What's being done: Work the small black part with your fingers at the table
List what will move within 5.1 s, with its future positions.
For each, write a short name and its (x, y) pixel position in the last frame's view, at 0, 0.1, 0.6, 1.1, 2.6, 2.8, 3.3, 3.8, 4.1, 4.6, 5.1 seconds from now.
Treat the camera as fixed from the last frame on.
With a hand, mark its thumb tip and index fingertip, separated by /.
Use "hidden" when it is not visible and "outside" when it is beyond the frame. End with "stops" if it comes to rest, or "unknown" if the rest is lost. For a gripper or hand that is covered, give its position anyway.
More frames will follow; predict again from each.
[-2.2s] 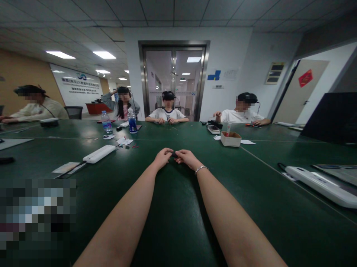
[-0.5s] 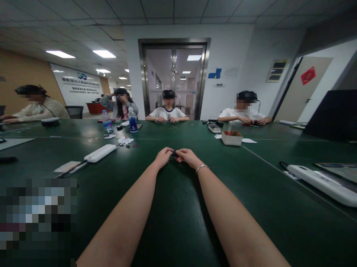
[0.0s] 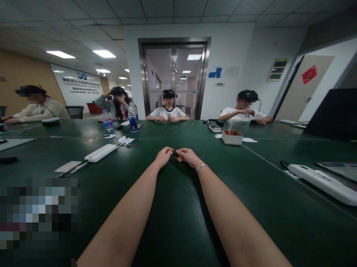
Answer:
right hand: (176, 151)/(176, 153) (176, 151)/(176, 153) (176, 152)/(176, 153) (177, 150)/(177, 151) (176, 151)/(177, 148) (177, 156)/(178, 146) (176, 153)/(178, 148) (177, 150)/(178, 150) (177, 151)/(177, 151) (177, 156)/(178, 147) (176, 154)/(178, 148)

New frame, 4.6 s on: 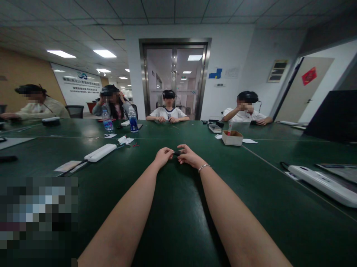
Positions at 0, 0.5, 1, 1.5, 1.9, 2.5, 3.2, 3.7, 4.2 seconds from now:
right hand: (177, 157)/(178, 148) (177, 154)/(178, 148) (179, 152)/(178, 150) (179, 152)/(177, 151) (179, 152)/(177, 151) (179, 152)/(177, 152) (179, 152)/(178, 151) (178, 154)/(177, 152) (173, 161)/(177, 155)

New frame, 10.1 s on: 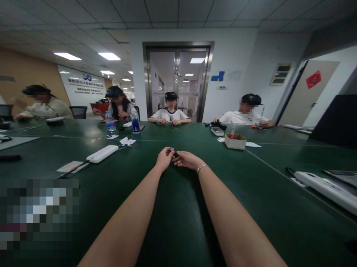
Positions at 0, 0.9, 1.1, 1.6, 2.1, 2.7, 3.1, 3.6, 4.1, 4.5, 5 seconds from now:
left hand: (173, 152)/(174, 150) (175, 155)/(175, 154) (173, 154)/(174, 154) (173, 153)/(172, 153) (174, 154)/(172, 155) (174, 154)/(172, 156) (174, 153)/(172, 156) (174, 154)/(172, 157) (174, 153)/(171, 157) (175, 157)/(172, 155) (173, 154)/(173, 154)

